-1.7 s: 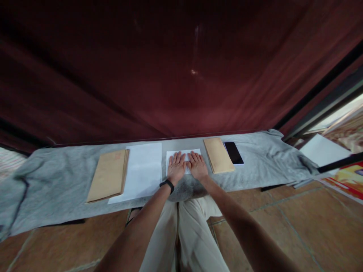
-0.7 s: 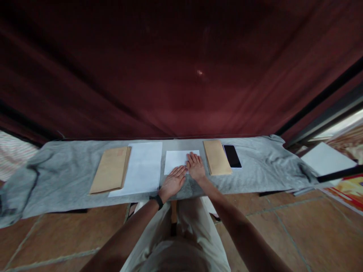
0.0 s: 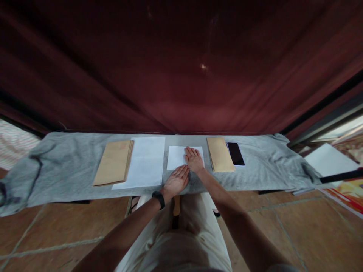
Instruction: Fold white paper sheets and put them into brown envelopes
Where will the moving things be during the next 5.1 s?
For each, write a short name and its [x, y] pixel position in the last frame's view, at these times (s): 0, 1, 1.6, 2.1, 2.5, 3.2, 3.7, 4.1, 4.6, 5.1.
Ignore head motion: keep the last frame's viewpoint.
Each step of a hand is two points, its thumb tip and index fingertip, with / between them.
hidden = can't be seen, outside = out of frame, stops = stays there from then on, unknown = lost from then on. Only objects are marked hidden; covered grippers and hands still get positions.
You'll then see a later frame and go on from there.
left hand: [187, 178]/[190, 170] [185, 170]/[187, 162] [189, 159]/[190, 150] [191, 158]/[190, 150] [189, 162]/[190, 154] [189, 176]/[190, 166] [189, 180]/[189, 171] stops
right hand: [186, 157]/[184, 149] [190, 173]/[186, 168] [191, 175]/[185, 170] [190, 174]/[185, 170] [191, 175]/[185, 172] [195, 169]/[190, 165] [186, 162]/[184, 157] [185, 156]/[184, 150] stops

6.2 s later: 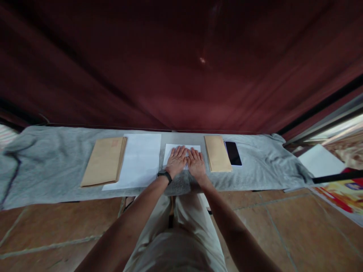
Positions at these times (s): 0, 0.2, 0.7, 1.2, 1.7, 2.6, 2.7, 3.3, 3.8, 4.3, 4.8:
left hand: [185, 158]/[187, 150] [183, 157]/[184, 149] [178, 156]/[176, 148] [180, 154]/[179, 146] [179, 155]/[179, 147] [183, 156]/[185, 148] [184, 156]/[186, 148] [180, 156]/[178, 147] [179, 156]/[177, 147] [176, 158]/[172, 149] [182, 158]/[184, 150]
right hand: [189, 159]/[188, 151] [188, 158]/[188, 151] [189, 158]/[189, 151] [188, 158]/[188, 151] [182, 158]/[182, 150] [189, 159]/[192, 150] [189, 159]/[192, 151] [190, 159]/[192, 151] [184, 159]/[184, 152] [193, 160]/[198, 152] [185, 157]/[184, 150]

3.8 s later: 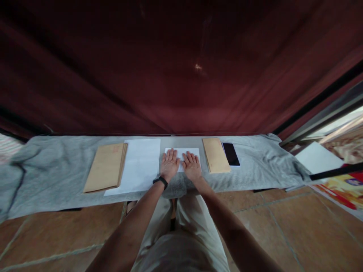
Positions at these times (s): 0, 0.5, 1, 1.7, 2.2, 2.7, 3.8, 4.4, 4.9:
left hand: [178, 159]/[176, 151] [175, 161]/[171, 153] [181, 161]/[182, 153] [175, 160]/[173, 152] [184, 167]/[184, 158] [182, 172]/[182, 162] [179, 158]/[178, 150] [173, 166]/[169, 158] unknown
right hand: [183, 162]/[183, 155] [192, 162]/[196, 154] [183, 160]/[182, 153] [189, 160]/[191, 153] [185, 163]/[184, 156] [190, 159]/[191, 152] [186, 159]/[186, 152] [187, 162]/[187, 155] [185, 171]/[184, 163]

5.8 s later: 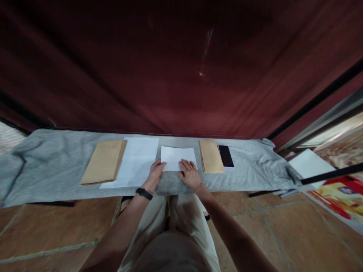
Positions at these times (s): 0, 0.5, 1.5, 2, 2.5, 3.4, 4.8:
left hand: [166, 164]/[163, 161] [162, 158]/[167, 160] unknown
right hand: [179, 173]/[178, 163] [186, 170]/[180, 160] [187, 163]/[187, 164] [192, 168]/[193, 167] unknown

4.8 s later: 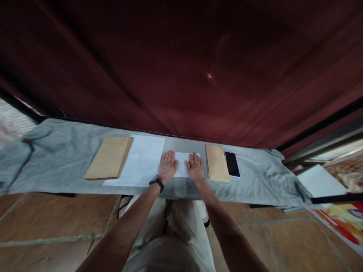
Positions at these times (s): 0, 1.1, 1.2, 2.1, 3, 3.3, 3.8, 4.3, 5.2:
left hand: [176, 162]/[173, 153] [182, 168]/[184, 159] [182, 167]/[184, 159] [179, 163]/[177, 155] [178, 163]/[175, 155] [175, 163]/[172, 155] [188, 172]/[188, 164] [176, 171]/[173, 161] [185, 166]/[184, 159]

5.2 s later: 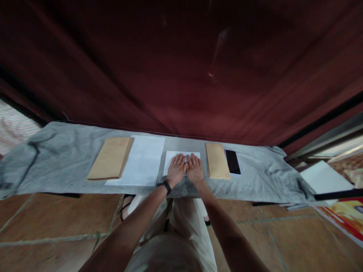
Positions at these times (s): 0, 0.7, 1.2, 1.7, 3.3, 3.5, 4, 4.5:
left hand: [185, 165]/[184, 158] [177, 168]/[174, 160] [176, 178]/[178, 169] [171, 178]/[177, 170] [173, 173]/[177, 164] [171, 173]/[176, 164] [172, 173]/[174, 165] [185, 178]/[187, 171]
right hand: [187, 165]/[188, 157] [190, 165]/[195, 158] [198, 162]/[201, 158] unknown

